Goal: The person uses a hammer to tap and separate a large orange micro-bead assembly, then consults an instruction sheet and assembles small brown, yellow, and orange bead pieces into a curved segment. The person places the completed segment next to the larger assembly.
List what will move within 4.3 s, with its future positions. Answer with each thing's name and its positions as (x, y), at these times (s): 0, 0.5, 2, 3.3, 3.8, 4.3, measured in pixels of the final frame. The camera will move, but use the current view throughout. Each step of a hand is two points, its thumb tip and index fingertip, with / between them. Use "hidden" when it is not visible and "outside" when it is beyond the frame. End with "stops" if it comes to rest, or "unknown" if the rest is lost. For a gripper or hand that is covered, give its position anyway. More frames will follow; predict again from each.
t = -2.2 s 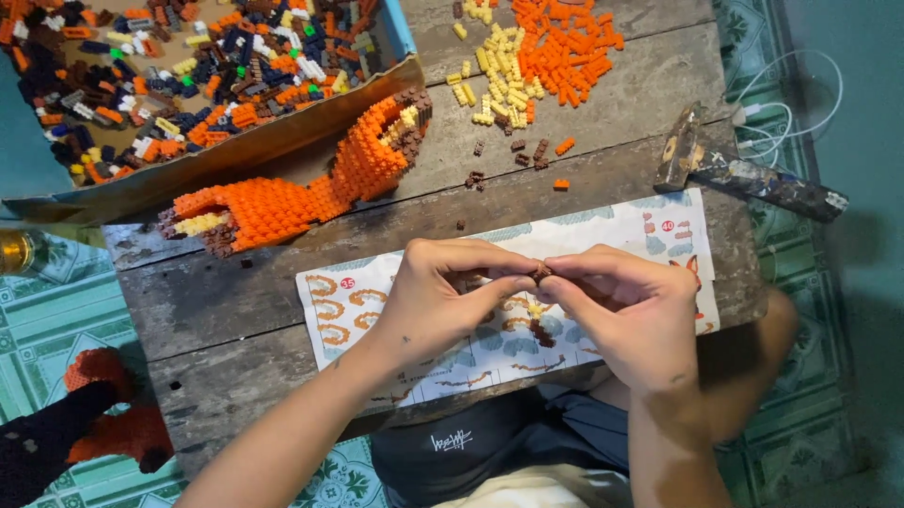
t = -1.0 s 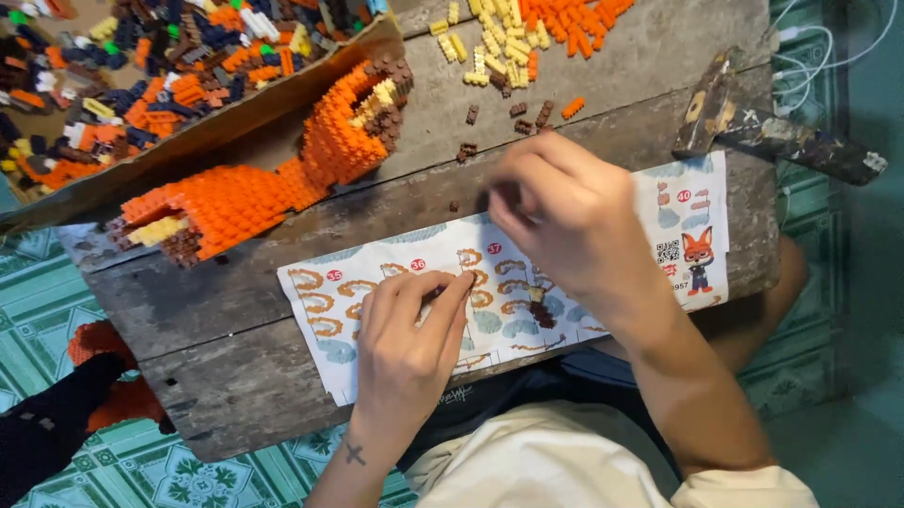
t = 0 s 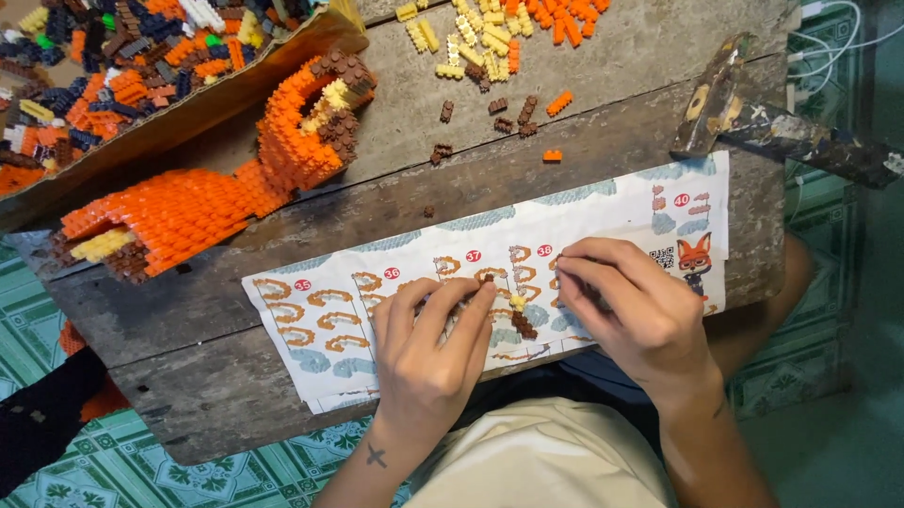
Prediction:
brown and yellow brick segment: (521, 319) (521, 319) hidden (510, 296) (504, 295) (501, 294)
left hand: (489, 310)/(491, 284) (486, 315)/(491, 287) (483, 314)/(486, 287) (476, 299)/(490, 285) stops
right hand: (569, 275)/(566, 262) (524, 296)/(528, 286) (506, 307)/(499, 289) (520, 324)/(520, 300) (512, 316)/(512, 296) (510, 318)/(508, 294)

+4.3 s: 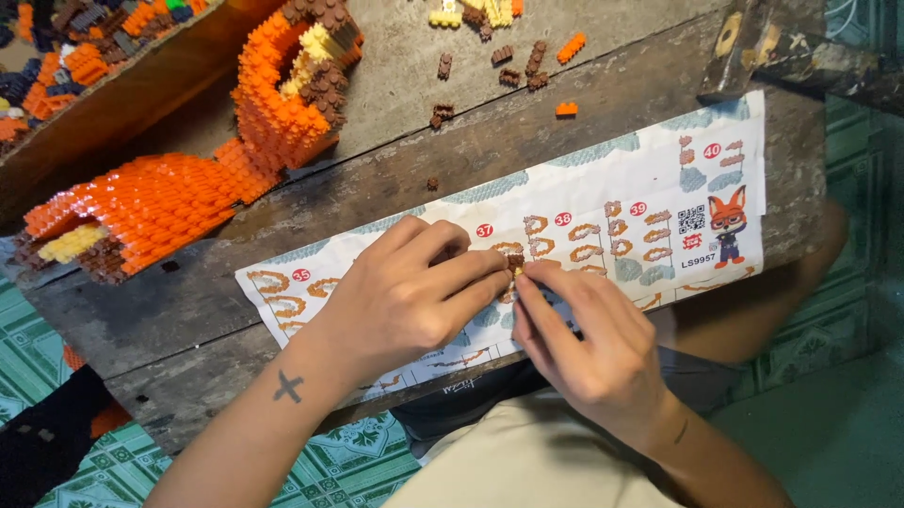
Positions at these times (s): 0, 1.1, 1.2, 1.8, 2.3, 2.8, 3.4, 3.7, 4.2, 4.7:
brown and yellow brick segment: (516, 278) (517, 309) (515, 304) (506, 289) (513, 291) stops
long orange brick: (571, 48) (571, 48) (571, 48) (592, 129) (548, 251) (531, 265) (558, 269) (602, 253) (603, 247) (620, 212)
left hand: (485, 290)/(500, 270) (517, 284)/(504, 277) (516, 279)/(503, 272) (505, 265)/(489, 258) (509, 267)/(493, 263) (510, 268)/(493, 266) (507, 269)/(498, 264) (509, 271)/(498, 267) (505, 258)/(501, 255) (507, 267)/(505, 258)
right hand: (526, 302)/(523, 278) (618, 207)/(613, 203) (623, 147)/(620, 131) (609, 131)/(594, 120) (562, 256)/(554, 260) (543, 266)/(536, 273) (571, 270)/(566, 273) (610, 261)/(610, 261) (611, 245)/(611, 249) (642, 195)/(633, 193)

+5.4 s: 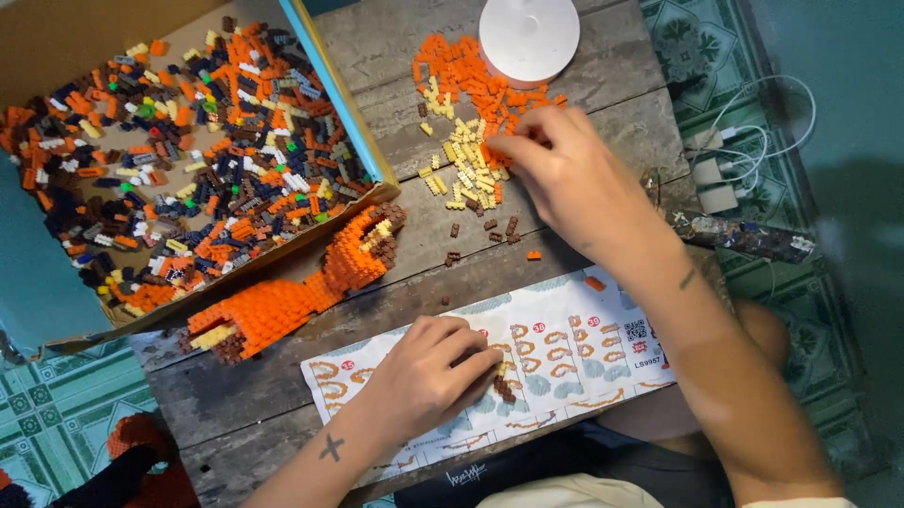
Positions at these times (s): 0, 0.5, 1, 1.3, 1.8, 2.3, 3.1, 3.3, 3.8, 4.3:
long orange brick: (595, 284) (595, 284) (595, 284) (595, 284) (595, 284) (595, 284) (595, 284) (595, 284) (595, 284) (569, 310)
small orange brick: hidden hidden (513, 173) (575, 282) (567, 352) (543, 361) (516, 364) (515, 363) hidden hidden
right hand: (519, 167)/(494, 143) (561, 169)/(545, 156) (523, 174)/(521, 164) (589, 301)/(580, 277) (581, 375)/(574, 358) (552, 379)/(549, 365) (525, 380)/(525, 372) (522, 379)/(522, 371) (520, 383)/(514, 364) (588, 295)/(584, 277)

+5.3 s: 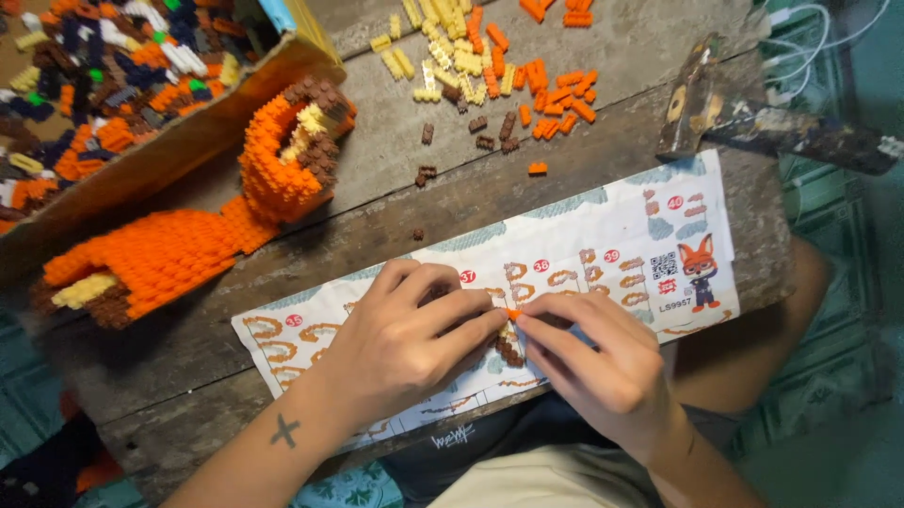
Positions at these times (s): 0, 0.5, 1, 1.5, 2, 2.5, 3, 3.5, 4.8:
short orange brick: (537, 168) (537, 168) (570, 272) (555, 299) (532, 317) (529, 318) (529, 318) (531, 308) (529, 306)
small orange brick: hidden hidden hidden hidden hidden hidden (543, 123) (593, 258) (532, 306)
left hand: (490, 337)/(501, 313) (488, 339)/(506, 310) (487, 336)/(509, 306) (492, 340)/(508, 306) (489, 340)/(509, 312) (491, 343)/(508, 310) (491, 336)/(515, 304) stops
right hand: (528, 339)/(524, 324) (564, 214)/(545, 179) (582, 301)/(577, 272) (566, 322)/(561, 307) (540, 332)/(537, 319) (539, 341)/(535, 317) (562, 133)/(564, 113) (616, 286)/(604, 263) (540, 330)/(541, 318)

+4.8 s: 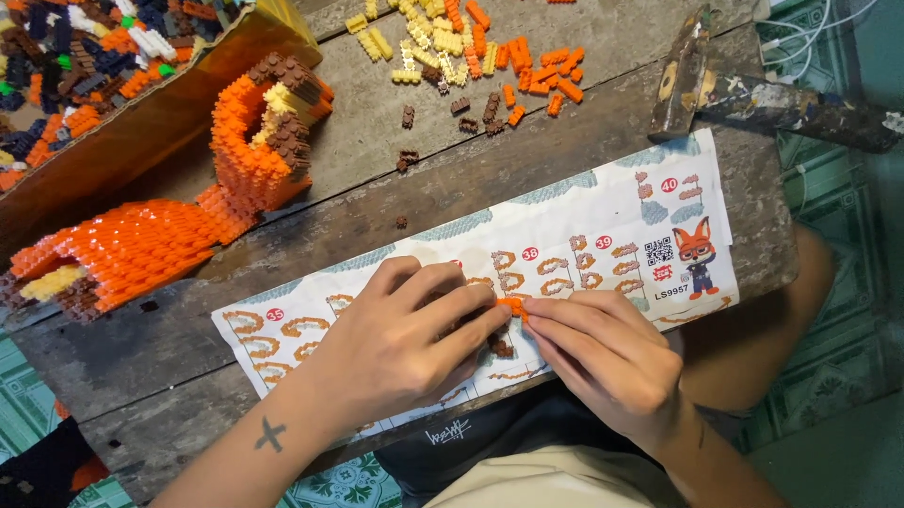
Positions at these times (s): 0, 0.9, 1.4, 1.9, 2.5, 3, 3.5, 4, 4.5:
brown and yellow brick segment: (500, 344) (500, 346) (499, 345) (485, 344) (480, 344) (477, 340) (486, 340) stops
small orange brick: (523, 309) (519, 311) (523, 311) (510, 317) (508, 317) (503, 309) (508, 308) (511, 308) hidden
small orange brick: hidden hidden hidden hidden hidden hidden (546, 304) (525, 311) (520, 308)
left hand: (489, 336)/(504, 309) (487, 342)/(505, 311) (478, 341)/(502, 308) (470, 341)/(497, 315) (469, 340)/(491, 315) (472, 327)/(488, 303) (476, 329)/(494, 298) stops
right hand: (532, 333)/(532, 320) (527, 341)/(527, 322) (544, 338)/(536, 316) (565, 21)/outside outside unknown

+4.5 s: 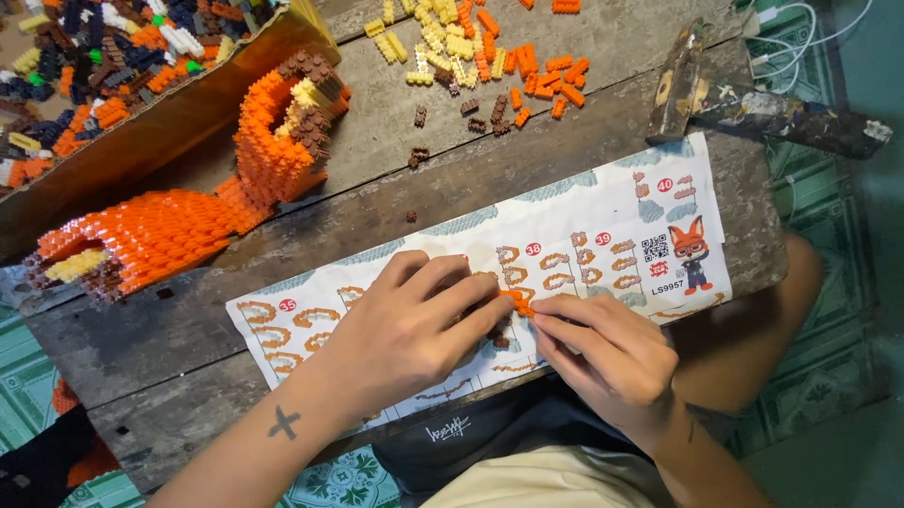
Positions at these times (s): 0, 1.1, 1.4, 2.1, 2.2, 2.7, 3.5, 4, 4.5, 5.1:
brown and yellow brick segment: (499, 337) (498, 339) (497, 337) (500, 337) (502, 339) (513, 338) (519, 333) stops
small orange brick: hidden hidden hidden hidden (548, 50) (566, 236) (529, 297) stops
left hand: (491, 327)/(508, 299) (486, 329)/(506, 299) (485, 330)/(505, 300) (487, 338)/(507, 297) (484, 337)/(505, 300) (480, 345)/(510, 300) (503, 353)/(510, 302) stops
right hand: (539, 328)/(540, 319) (536, 330)/(536, 319) (531, 342)/(530, 322) (571, 59)/(561, 39) (565, 60)/(554, 35) (587, 259)/(576, 226) (550, 325)/(542, 303) stops

